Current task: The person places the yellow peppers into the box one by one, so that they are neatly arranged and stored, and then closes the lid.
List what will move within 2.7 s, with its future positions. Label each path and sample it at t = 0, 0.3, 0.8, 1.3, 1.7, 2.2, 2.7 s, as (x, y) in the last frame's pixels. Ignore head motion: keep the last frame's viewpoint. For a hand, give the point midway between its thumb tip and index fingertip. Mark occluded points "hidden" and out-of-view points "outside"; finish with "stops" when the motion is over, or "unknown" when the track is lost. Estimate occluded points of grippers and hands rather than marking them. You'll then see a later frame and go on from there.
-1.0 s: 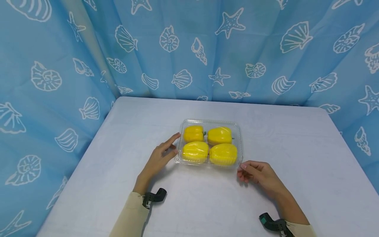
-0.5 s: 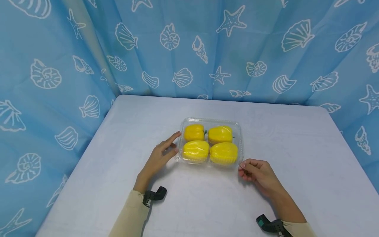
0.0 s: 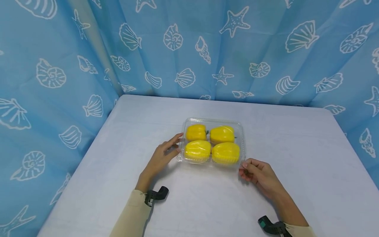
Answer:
left hand: (185, 141) (185, 141) (184, 140) (183, 150) (184, 156) stops
right hand: (243, 164) (245, 154) stops

